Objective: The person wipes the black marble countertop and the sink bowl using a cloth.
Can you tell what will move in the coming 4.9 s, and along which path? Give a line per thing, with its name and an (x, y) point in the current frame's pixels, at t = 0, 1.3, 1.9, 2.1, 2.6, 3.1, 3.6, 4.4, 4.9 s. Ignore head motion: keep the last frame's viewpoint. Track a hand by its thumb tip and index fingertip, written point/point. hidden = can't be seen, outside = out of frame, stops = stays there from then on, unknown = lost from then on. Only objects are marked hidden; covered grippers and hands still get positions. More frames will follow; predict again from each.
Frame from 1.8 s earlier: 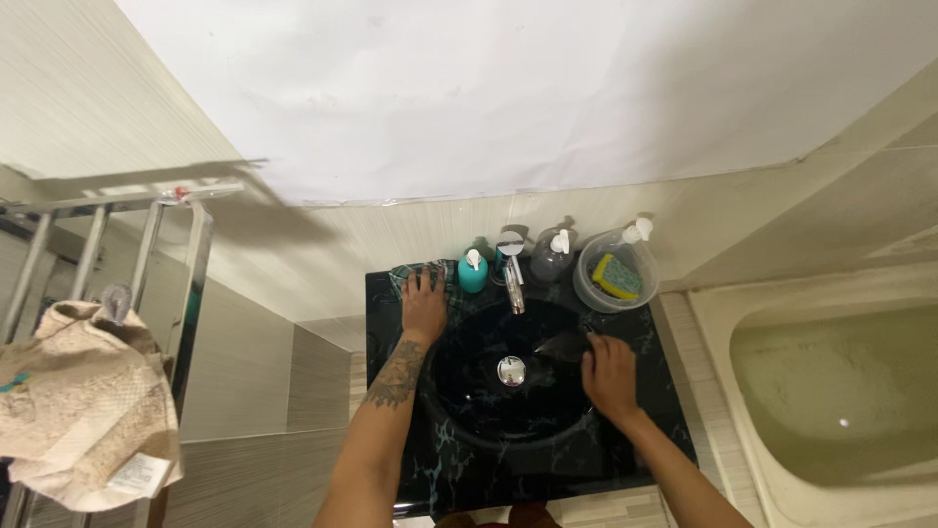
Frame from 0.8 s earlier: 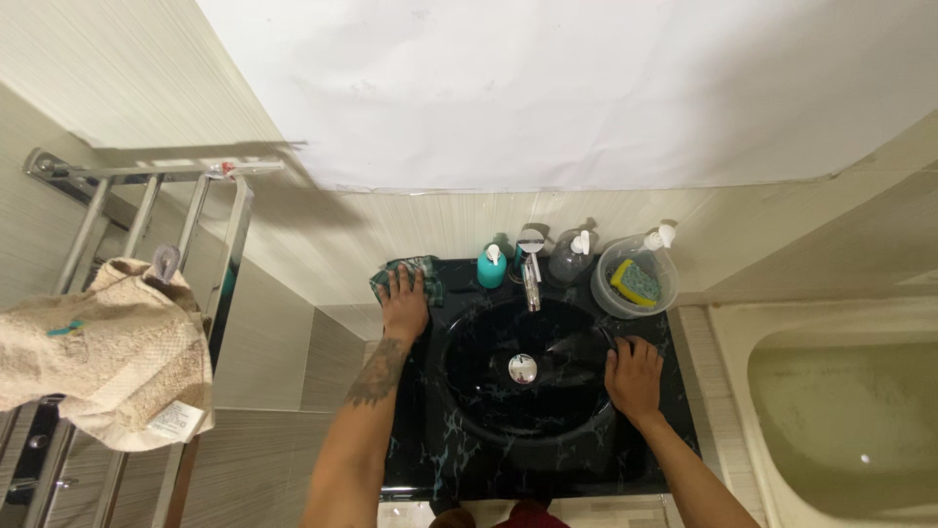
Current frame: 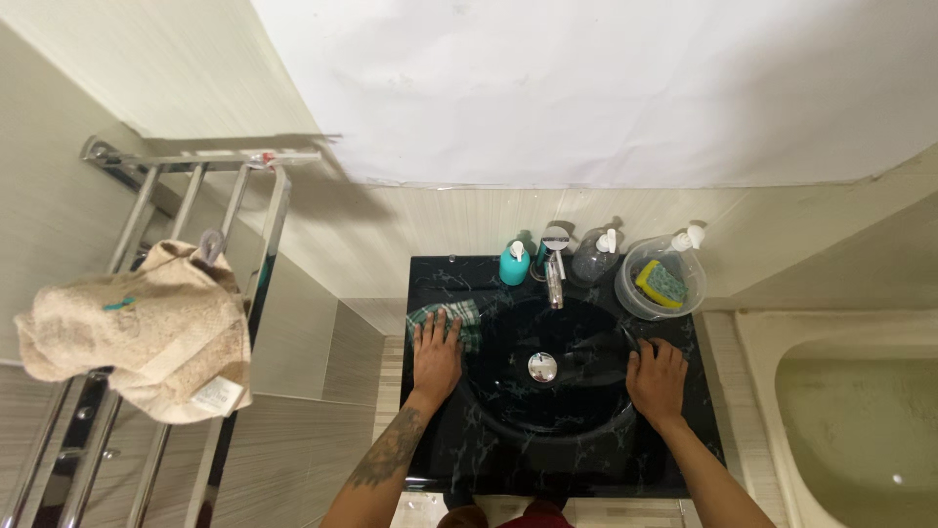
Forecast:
green checkered cloth: (444, 324) (453, 317) (458, 280) (451, 296) (457, 283) (457, 284) (428, 296) (451, 301) (443, 315)
left hand: (460, 344)/(456, 317) (478, 329)/(464, 300) (470, 294)/(479, 272) (475, 314)/(469, 302) (471, 308)/(473, 280) (474, 309)/(476, 277) (452, 320)/(442, 285) (472, 319)/(468, 288) (466, 335)/(457, 302)

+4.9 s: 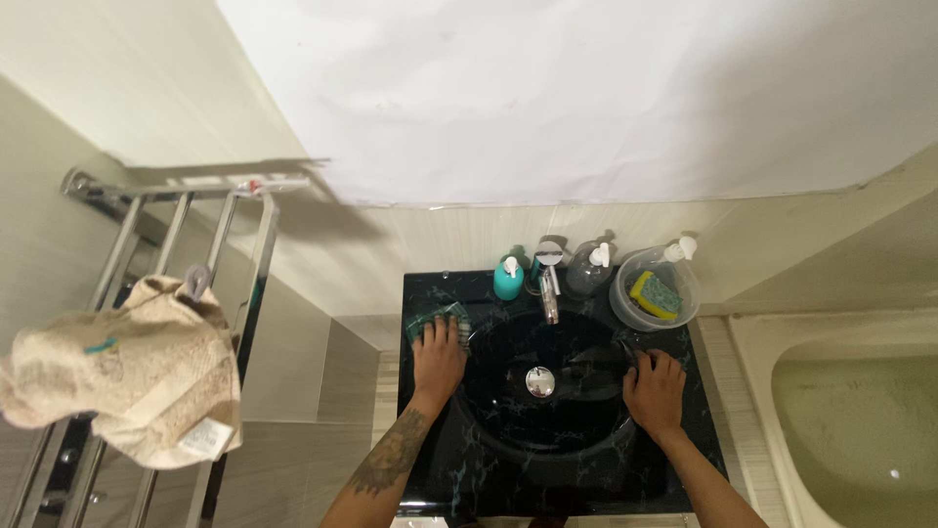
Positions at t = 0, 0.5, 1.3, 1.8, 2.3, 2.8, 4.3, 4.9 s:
green checkered cloth: (438, 327) (421, 288) (421, 457) (563, 462) (476, 433) (443, 329) (435, 464) (435, 352)
left hand: (461, 347)/(452, 314) (438, 303)/(434, 276) (448, 473)/(436, 440) (581, 491)/(581, 449) (500, 451)/(489, 415) (467, 342)/(454, 309) (463, 477)/(453, 440) (459, 362)/(448, 330)
right hand: (631, 368)/(639, 350) (628, 367)/(636, 350) (631, 372)/(642, 357) (651, 409)/(659, 391) (649, 416)/(661, 397) (647, 422)/(661, 404) (651, 378)/(667, 378) (654, 378)/(667, 383)

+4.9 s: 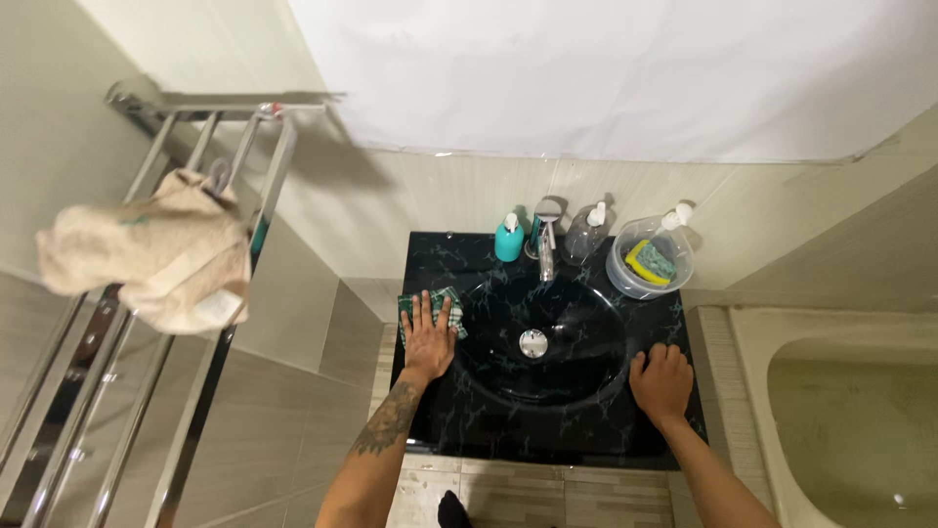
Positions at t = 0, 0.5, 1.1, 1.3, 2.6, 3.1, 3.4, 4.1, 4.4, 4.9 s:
green checkered cloth: (431, 315) (439, 252) (429, 315) (428, 363) (438, 272) (432, 257) (430, 296) (435, 402) (436, 365) (437, 262)
left hand: (453, 326)/(445, 296) (460, 266)/(453, 241) (450, 327)/(441, 298) (452, 376)/(441, 346) (462, 284)/(452, 257) (458, 270)/(446, 246) (454, 309)/(443, 282) (464, 418)/(450, 384) (461, 374)/(448, 343) (458, 276)/(450, 250)

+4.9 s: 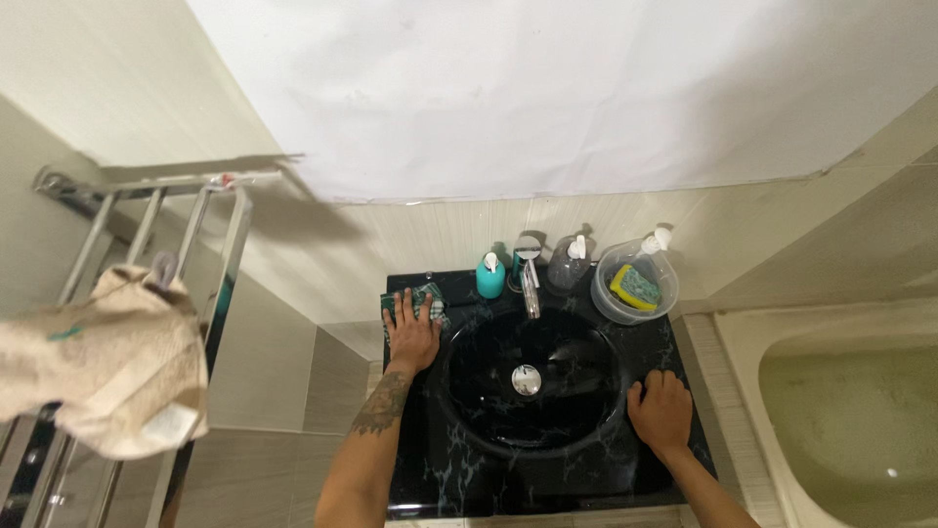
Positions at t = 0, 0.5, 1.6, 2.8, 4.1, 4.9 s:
green checkered cloth: (415, 308) (413, 299) (450, 291) (408, 293) (399, 333) (394, 342)
left hand: (438, 320)/(427, 294) (440, 312)/(427, 286) (475, 307)/(467, 274) (431, 301)/(413, 276) (416, 344)/(382, 325) (406, 349)/(375, 336)

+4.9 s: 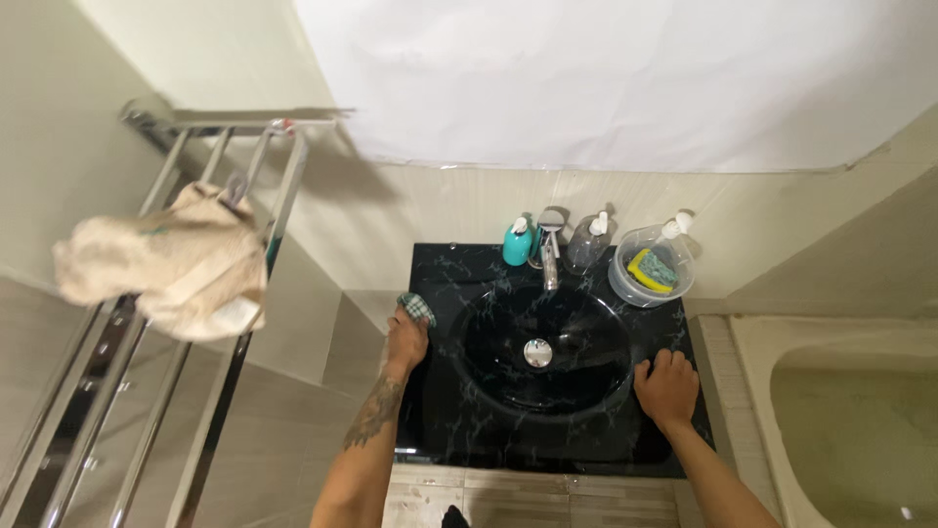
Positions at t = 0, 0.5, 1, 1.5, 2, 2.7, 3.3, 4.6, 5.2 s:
green checkered cloth: (415, 311) (410, 441) (533, 435) (556, 435) (654, 404) (652, 369) (533, 406) (604, 364) (470, 311)
left hand: (426, 319)/(398, 304) (428, 459)/(402, 432) (559, 452)/(549, 411) (477, 410)/(455, 376) (466, 393)/(420, 361) (467, 395)/(422, 359) (471, 389)/(418, 355) (455, 361)/(420, 330) (444, 360)/(417, 332)
right hand: (646, 362)/(660, 368) (648, 364)/(663, 360) (621, 412)/(635, 392) (510, 447)/(527, 406) (621, 408)/(620, 376) (624, 376)/(633, 353) (531, 400)/(537, 393) (588, 379)/(581, 357) (464, 306)/(471, 288)

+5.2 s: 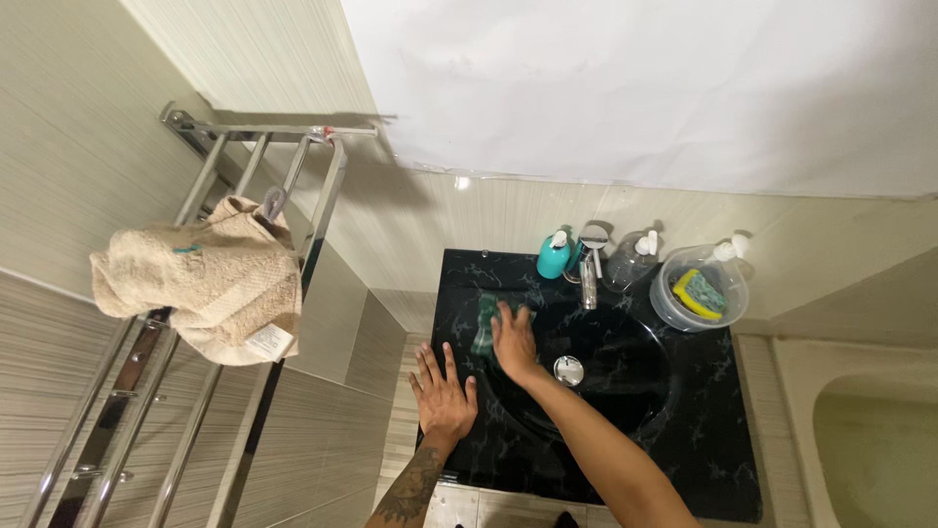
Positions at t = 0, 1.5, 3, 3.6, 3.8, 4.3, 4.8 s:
green checkered cloth: (498, 326) (501, 277) (443, 353) (476, 455) (535, 463) (725, 460) (673, 462)
left hand: (470, 377)/(443, 345) (428, 415)/(427, 427) (385, 430)/(384, 422) (432, 398)/(424, 382) (451, 396)/(428, 377) (465, 410)/(426, 378) (468, 406)/(428, 376)
right hand: (493, 320)/(501, 301) (485, 286)/(495, 260) (419, 377)/(424, 356) (462, 494)/(451, 455) (529, 502)/(524, 459) (714, 480)/(715, 440) (650, 478)/(656, 440)

